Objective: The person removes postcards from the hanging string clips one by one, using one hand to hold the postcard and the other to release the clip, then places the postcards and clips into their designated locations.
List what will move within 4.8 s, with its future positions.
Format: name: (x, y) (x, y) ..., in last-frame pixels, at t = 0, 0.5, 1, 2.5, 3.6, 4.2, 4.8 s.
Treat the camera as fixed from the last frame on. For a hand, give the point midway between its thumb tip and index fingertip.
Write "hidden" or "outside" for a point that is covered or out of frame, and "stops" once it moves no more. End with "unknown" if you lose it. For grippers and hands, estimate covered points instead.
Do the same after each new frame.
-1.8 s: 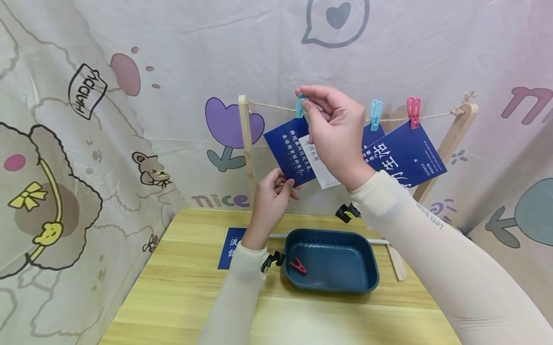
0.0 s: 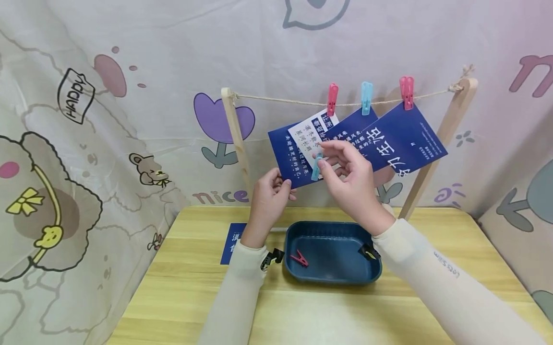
blue postcard with white text: (292, 157) (294, 163) (295, 171) (301, 190) (287, 210) (260, 222) (240, 236)
light blue clothespin: (316, 167) (339, 185) (349, 197) (349, 210) (344, 223) (342, 227) (339, 232)
left hand: (286, 177) (286, 183) (283, 192) (283, 213) (267, 231) (239, 246) (217, 258)
right hand: (315, 154) (341, 171) (352, 186) (347, 195) (338, 212) (334, 216) (332, 220)

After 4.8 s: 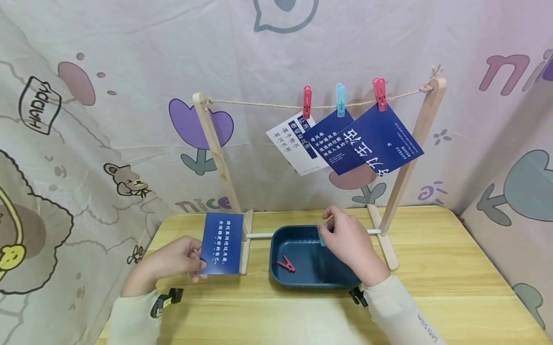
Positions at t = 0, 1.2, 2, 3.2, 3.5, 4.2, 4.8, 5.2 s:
light blue clothespin: (322, 235) (317, 257) (316, 261) (308, 259) (303, 261) (296, 265) stops
right hand: (315, 224) (310, 254) (311, 259) (303, 264) (299, 265) (294, 267) stops

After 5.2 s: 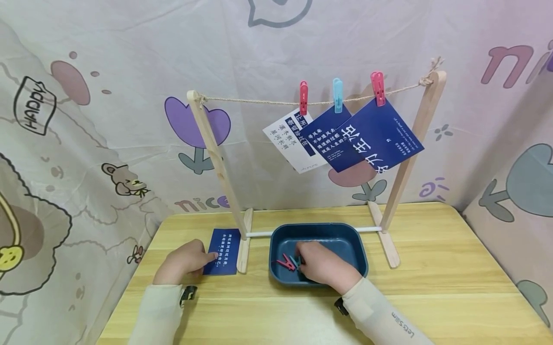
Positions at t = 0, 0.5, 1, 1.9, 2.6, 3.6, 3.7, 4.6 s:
left hand: (203, 262) (203, 262) (203, 262) (203, 261) (264, 238) (291, 174) (290, 171) (298, 173)
right hand: (292, 266) (292, 266) (292, 266) (291, 265) (291, 264) (294, 261) (294, 261) (300, 243)

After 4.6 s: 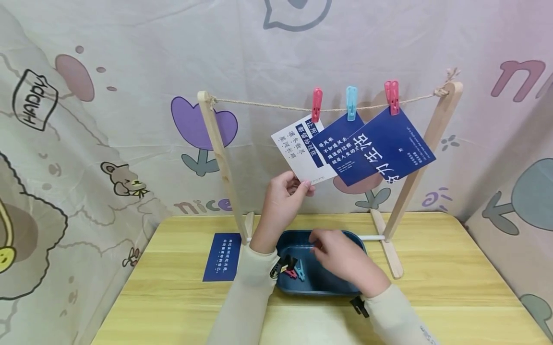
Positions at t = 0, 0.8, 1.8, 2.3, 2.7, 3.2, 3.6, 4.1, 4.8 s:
red clothespin: (317, 104) (317, 104) (317, 105) (316, 106) (312, 105) (313, 102) (315, 98) (318, 112) (322, 146)
right hand: (304, 250) (312, 170) (311, 84) (306, 85) (303, 85) (306, 83) (310, 80) (316, 102) (320, 136)

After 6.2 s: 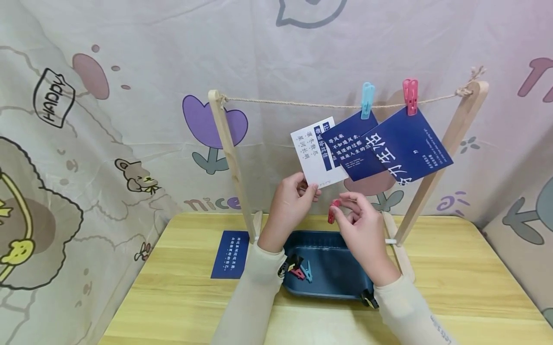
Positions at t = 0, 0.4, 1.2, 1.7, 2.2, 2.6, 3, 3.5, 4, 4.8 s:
white postcard with blue stripes: (317, 153) (322, 154) (321, 156) (322, 158) (323, 160) (324, 163) (329, 170) (340, 187) (335, 211) (321, 251)
red clothespin: (334, 212) (333, 227) (337, 262) (337, 276) (331, 275) (326, 273) stops
left hand: (313, 181) (313, 183) (314, 183) (314, 183) (314, 185) (313, 186) (312, 193) (312, 210) (298, 229) (272, 253)
right hand: (331, 203) (327, 217) (328, 258) (325, 273) (323, 276) (326, 276) (327, 277) (325, 278) (323, 273) (323, 272)

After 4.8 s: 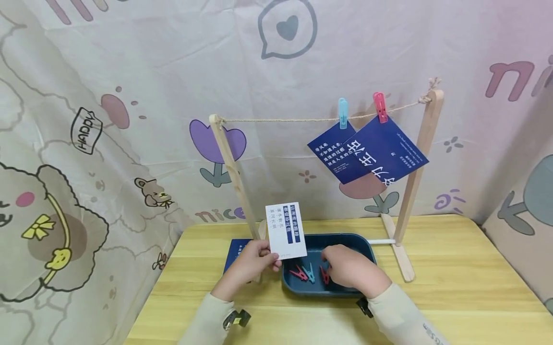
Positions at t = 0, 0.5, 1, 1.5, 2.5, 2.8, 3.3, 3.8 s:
white postcard with blue stripes: (286, 231) (266, 256) (246, 267) (230, 261) (241, 257) (253, 250) stops
left hand: (274, 255) (250, 282) (226, 295) (207, 286) (212, 276) (231, 254) (273, 219) (295, 195)

